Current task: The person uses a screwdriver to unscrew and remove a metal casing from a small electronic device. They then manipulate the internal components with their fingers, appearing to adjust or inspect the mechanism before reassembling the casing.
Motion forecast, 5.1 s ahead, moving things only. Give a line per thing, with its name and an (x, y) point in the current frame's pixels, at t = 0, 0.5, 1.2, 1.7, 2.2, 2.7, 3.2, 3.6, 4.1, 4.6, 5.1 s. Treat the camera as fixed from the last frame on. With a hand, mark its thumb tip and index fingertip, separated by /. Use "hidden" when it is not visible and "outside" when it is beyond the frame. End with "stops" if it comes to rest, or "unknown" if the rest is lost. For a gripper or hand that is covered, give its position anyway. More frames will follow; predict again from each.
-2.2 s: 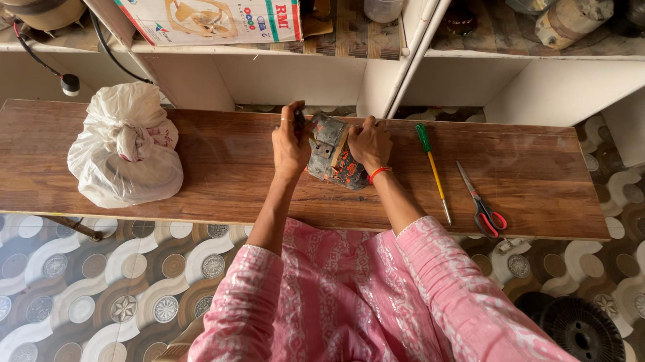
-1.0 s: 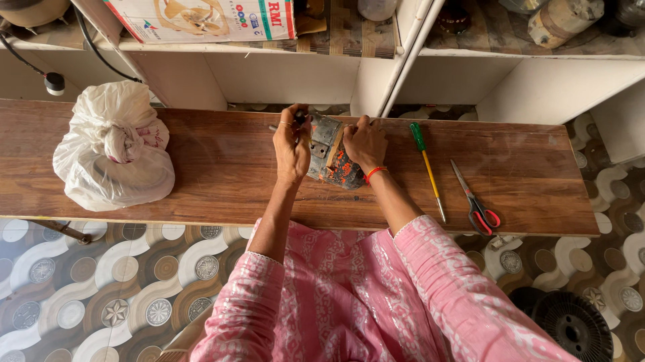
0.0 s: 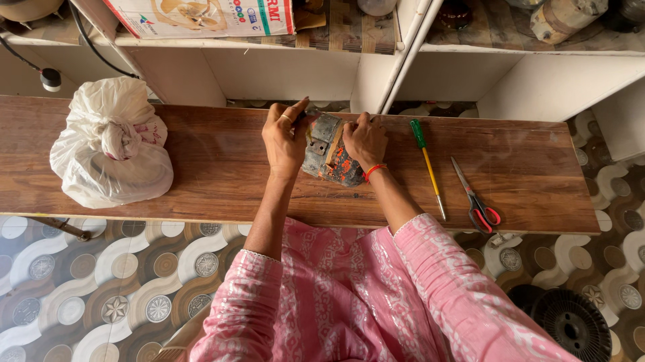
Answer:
black-handled screwdriver: (299, 121) (296, 126) (299, 127) (300, 124) (300, 121) (297, 130) (297, 130) (297, 129) (303, 135) stops
left hand: (313, 115)/(305, 97) (303, 120)/(296, 107) (306, 120)/(307, 108) (298, 119)/(299, 105) (308, 122)/(299, 96) (308, 124)/(297, 110) (303, 125)/(299, 110) (297, 123)/(299, 113) (305, 134)/(301, 118) (314, 135)/(311, 121) (316, 132)/(312, 113)

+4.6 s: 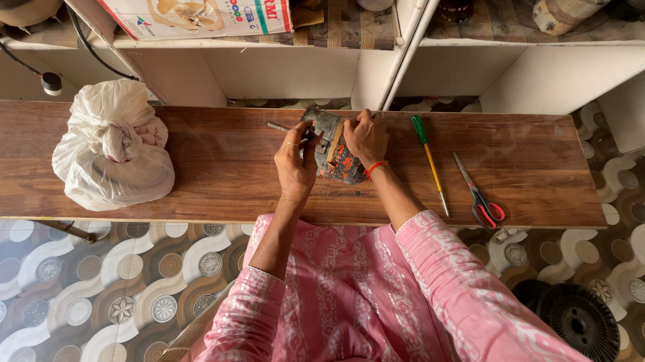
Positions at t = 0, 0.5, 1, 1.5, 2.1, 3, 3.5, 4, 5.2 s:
black-handled screwdriver: (308, 135) (306, 135) (308, 131) (314, 128) (315, 127) (298, 125) (316, 126) (320, 125) (318, 121)
left hand: (313, 134)/(310, 119) (316, 131)/(311, 112) (314, 125)/(316, 112) (326, 126)/(322, 112) (327, 125)/(323, 109) (322, 127)/(310, 109) (329, 127)/(323, 109) (325, 121)/(330, 110) (324, 119)/(322, 106)
right hand: (351, 120)/(360, 122) (352, 121)/(360, 123) (352, 121)/(361, 122) (352, 121)/(360, 123) (351, 120)/(361, 123) (351, 121)/(359, 122) (351, 119)/(360, 121) (325, 133)/(332, 118) (324, 137)/(327, 115)

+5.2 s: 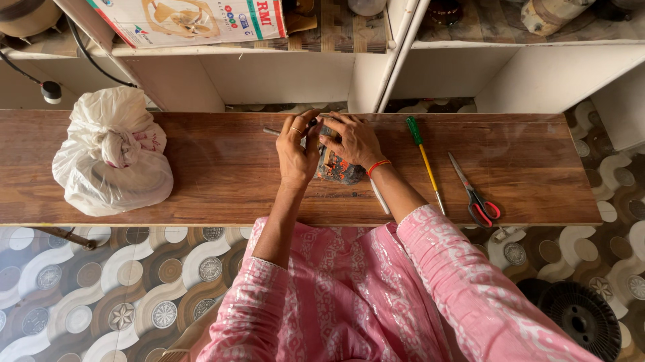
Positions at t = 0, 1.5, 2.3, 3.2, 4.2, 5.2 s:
left hand: (319, 121)/(316, 108) (320, 123)/(317, 113) (317, 126)/(311, 109) (315, 123)/(310, 95) (324, 121)/(325, 110) (327, 132)/(328, 110)

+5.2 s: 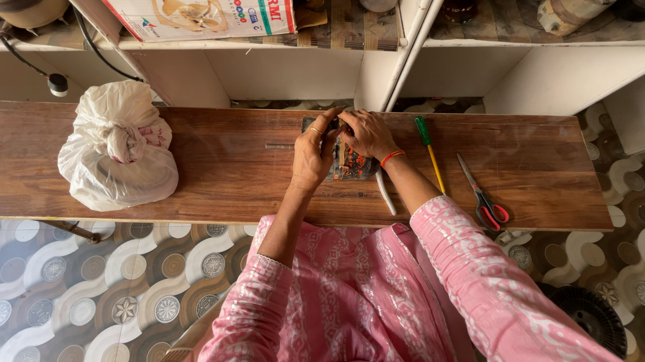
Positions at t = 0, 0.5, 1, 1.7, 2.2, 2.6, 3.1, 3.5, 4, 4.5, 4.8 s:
grey and orange electric motor: (341, 149) (341, 149) (337, 156) (336, 162) (341, 155) (339, 147) (339, 148) (338, 172) (341, 175) (343, 157) (340, 155)
black-handled screwdriver: (332, 125) (329, 123) (337, 168) (290, 123) (301, 133) (296, 123) (295, 129) (293, 158) (297, 157) (300, 136) (299, 133)
left hand: (335, 129)/(337, 107) (332, 126)/(325, 99) (341, 169)/(339, 162) (296, 115)/(289, 122) (319, 123)/(294, 134) (314, 117)/(294, 133) (311, 124)/(293, 129) (303, 150)/(294, 152) (314, 149)/(296, 165) (317, 131)/(304, 143) (311, 124)/(299, 141)
right hand: (336, 133)/(340, 114) (336, 131)/(339, 115) (334, 155)/(340, 123) (344, 140)/(352, 134) (359, 124)/(358, 125) (356, 121)/(360, 121) (360, 130)/(371, 120) (366, 146)/(375, 144) (359, 146)/(362, 144) (361, 130)/(365, 124) (361, 129)/(367, 132)

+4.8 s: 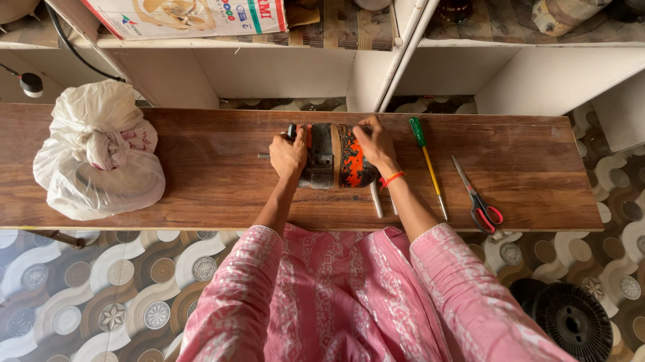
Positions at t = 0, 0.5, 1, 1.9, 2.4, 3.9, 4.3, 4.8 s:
black-handled screwdriver: (291, 133) (285, 115) (304, 135) (307, 130) (315, 133) (309, 134) (310, 133) (310, 129)
left hand: (303, 124)/(292, 141) (293, 116)/(291, 120) (314, 141)/(312, 129) (316, 139)/(314, 127) (326, 139)/(316, 128) (327, 134)/(321, 117) (321, 134)/(322, 118) (329, 132)/(325, 115)
right hand: (355, 130)/(361, 132) (344, 125)/(347, 129) (341, 121)/(344, 125) stops

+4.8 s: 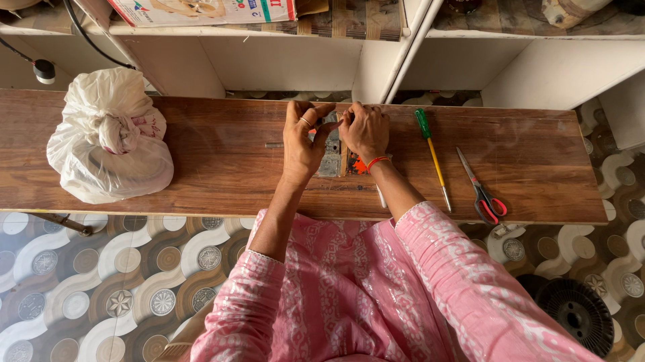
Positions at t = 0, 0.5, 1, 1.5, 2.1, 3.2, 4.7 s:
black-handled screwdriver: (316, 120) (323, 120) stops

